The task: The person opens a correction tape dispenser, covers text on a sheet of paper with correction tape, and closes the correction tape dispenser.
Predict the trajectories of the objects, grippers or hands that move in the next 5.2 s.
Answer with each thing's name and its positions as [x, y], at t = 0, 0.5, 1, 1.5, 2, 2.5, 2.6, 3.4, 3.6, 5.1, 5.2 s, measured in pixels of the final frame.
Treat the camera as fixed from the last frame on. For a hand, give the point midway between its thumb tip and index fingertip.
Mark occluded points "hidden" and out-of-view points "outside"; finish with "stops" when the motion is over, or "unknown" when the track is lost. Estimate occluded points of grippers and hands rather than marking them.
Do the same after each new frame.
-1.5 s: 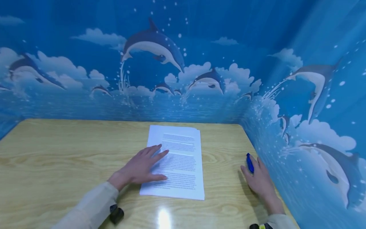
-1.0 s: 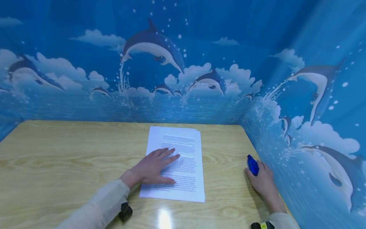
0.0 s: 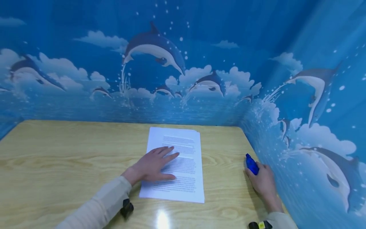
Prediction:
blue correction tape dispenser: [252, 165] [234, 157] [203, 158] [189, 168] [184, 169] [183, 171] [183, 171] [190, 168] [198, 164] [172, 168] [172, 167]
left hand: [177, 165] [166, 162] [152, 163] [153, 165] [166, 169] [173, 174] [172, 174] [177, 172] [166, 170] unknown
right hand: [252, 165] [233, 157] [202, 159] [187, 169] [190, 166] [188, 168] [189, 168] [191, 163] [200, 160] [168, 165] [168, 165]

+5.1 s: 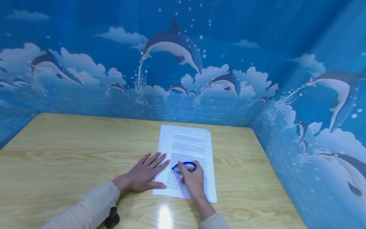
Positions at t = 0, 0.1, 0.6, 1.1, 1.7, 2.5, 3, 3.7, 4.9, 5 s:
blue correction tape dispenser: [186, 167] [186, 166] [183, 163] [182, 162] [182, 160] [186, 161] [190, 162] [199, 165] [214, 167] [215, 167]
right hand: [181, 164] [181, 164] [178, 161] [177, 160] [176, 160] [181, 160] [185, 162] [195, 164] [210, 166] [211, 166]

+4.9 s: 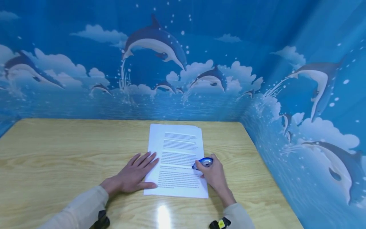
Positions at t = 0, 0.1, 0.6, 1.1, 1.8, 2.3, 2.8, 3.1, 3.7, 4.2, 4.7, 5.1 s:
blue correction tape dispenser: [204, 163] [205, 164] [209, 164] [210, 164] [211, 165] [213, 166] [208, 167] [204, 169] [193, 165] [185, 164] [184, 165] [186, 166]
right hand: [200, 163] [201, 163] [205, 164] [206, 164] [206, 164] [212, 160] [207, 163] [204, 164] [192, 161] [187, 160] [187, 161] [190, 163]

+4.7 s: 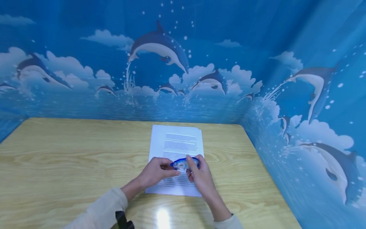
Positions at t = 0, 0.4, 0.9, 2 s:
blue correction tape dispenser: [185, 164] [188, 165] [186, 170] [249, 153]
left hand: [178, 171] [174, 169] [174, 171] [203, 165]
right hand: [188, 160] [191, 162] [187, 167] [247, 153]

